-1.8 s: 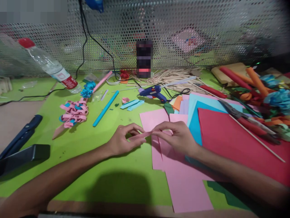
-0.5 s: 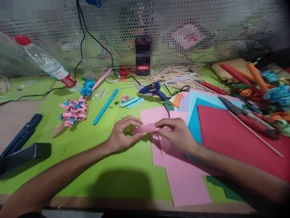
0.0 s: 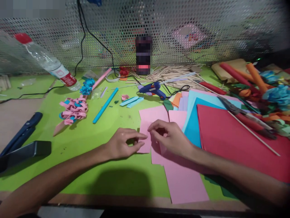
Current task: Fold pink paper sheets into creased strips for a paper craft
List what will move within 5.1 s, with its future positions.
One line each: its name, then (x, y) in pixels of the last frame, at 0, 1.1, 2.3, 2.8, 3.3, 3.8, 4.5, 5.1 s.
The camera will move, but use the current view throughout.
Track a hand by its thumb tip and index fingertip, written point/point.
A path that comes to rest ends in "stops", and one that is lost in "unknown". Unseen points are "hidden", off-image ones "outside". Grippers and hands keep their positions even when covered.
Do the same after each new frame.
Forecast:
small pink paper piece: (145, 139) (141, 147) (141, 147) (141, 148) (141, 148) (141, 148) (140, 148) (138, 148)
left hand: (144, 144)/(147, 139) (144, 162)/(144, 143) (138, 155)/(140, 143) stops
right hand: (152, 131)/(149, 131) (150, 156)/(146, 149) (150, 157)/(143, 151) (155, 154)/(148, 147) (151, 155)/(148, 149) (151, 154)/(151, 148) (155, 156)/(145, 150) (153, 157)/(142, 150)

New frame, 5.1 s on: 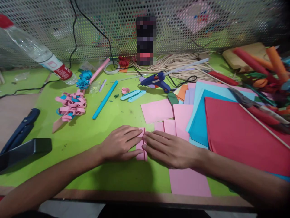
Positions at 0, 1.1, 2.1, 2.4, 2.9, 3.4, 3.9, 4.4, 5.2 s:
left hand: (142, 151)/(143, 138) (139, 146)/(146, 135) (147, 158)/(146, 135) (146, 157)/(145, 137) (146, 158)/(146, 136) stops
right hand: (156, 153)/(145, 146) (155, 165)/(147, 153) (153, 158)/(144, 146) (152, 158)/(144, 145) (152, 159)/(144, 146) (155, 163)/(147, 153) (154, 163)/(147, 153) (154, 163)/(147, 153) (155, 166)/(147, 155)

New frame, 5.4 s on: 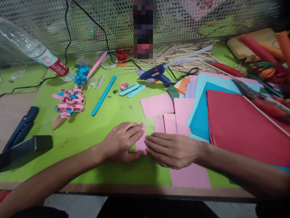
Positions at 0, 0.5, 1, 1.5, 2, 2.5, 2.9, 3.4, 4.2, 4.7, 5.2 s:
left hand: (144, 151)/(146, 131) (145, 151)/(144, 132) (145, 151)/(144, 134) (145, 151)/(144, 134) (144, 150)/(144, 134) (145, 151)/(143, 135) (144, 151)/(143, 134) (144, 156)/(143, 135) (138, 140)/(133, 135) (136, 145)/(134, 140) (136, 149)/(140, 142)
right hand: (156, 160)/(148, 150) (155, 158)/(147, 149) (153, 153)/(145, 140) (153, 153)/(145, 140) (152, 153)/(146, 140) (151, 154)/(145, 138) (154, 160)/(146, 146) (155, 173)/(147, 161) (152, 157)/(145, 144) stops

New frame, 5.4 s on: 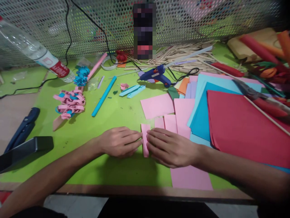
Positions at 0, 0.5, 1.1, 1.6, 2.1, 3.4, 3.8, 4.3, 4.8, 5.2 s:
left hand: (136, 148)/(142, 142) (143, 146)/(146, 141) (143, 146)/(149, 141) (145, 144)/(147, 138) (147, 145)/(148, 136) (145, 146)/(147, 139) (143, 149)/(147, 144) (142, 150)/(148, 143) (143, 159)/(145, 153) (143, 160)/(145, 153)
right hand: (153, 156)/(147, 145) (152, 151)/(151, 147) (150, 151)/(151, 144) (150, 152)/(151, 141) (152, 149)/(149, 139) (152, 148)/(148, 137) (152, 148)/(146, 135) (151, 144)/(146, 136) stops

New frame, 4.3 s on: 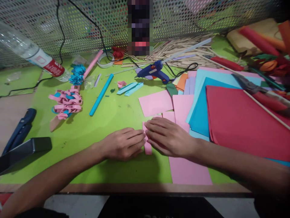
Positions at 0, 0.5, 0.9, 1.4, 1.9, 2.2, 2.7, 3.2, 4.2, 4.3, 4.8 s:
left hand: (141, 148)/(146, 141) (142, 157)/(144, 150) (142, 158)/(144, 151) (142, 160)/(146, 153) (141, 163)/(142, 155) (142, 150)/(145, 142) (140, 144)/(144, 137) (139, 142)/(143, 133) (140, 162)/(143, 157) (141, 171)/(143, 166) (147, 150)/(146, 134)

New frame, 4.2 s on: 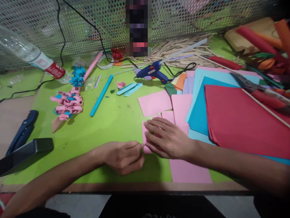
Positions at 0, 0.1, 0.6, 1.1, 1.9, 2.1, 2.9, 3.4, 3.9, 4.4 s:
left hand: (140, 161)/(143, 156) (141, 170)/(144, 165) (147, 149)/(146, 134) (144, 149)/(145, 135) (145, 149)/(145, 135) (145, 150)/(144, 136) (143, 158)/(144, 131) (144, 151)/(144, 131) stops
right hand: (148, 144)/(147, 136) (148, 144)/(148, 136) (149, 144)/(147, 137) (152, 149)/(149, 144) (155, 155)/(150, 149) (154, 154)/(147, 148) (152, 156)/(143, 146) (153, 155)/(145, 147) (150, 147)/(143, 135) (149, 144)/(142, 131)

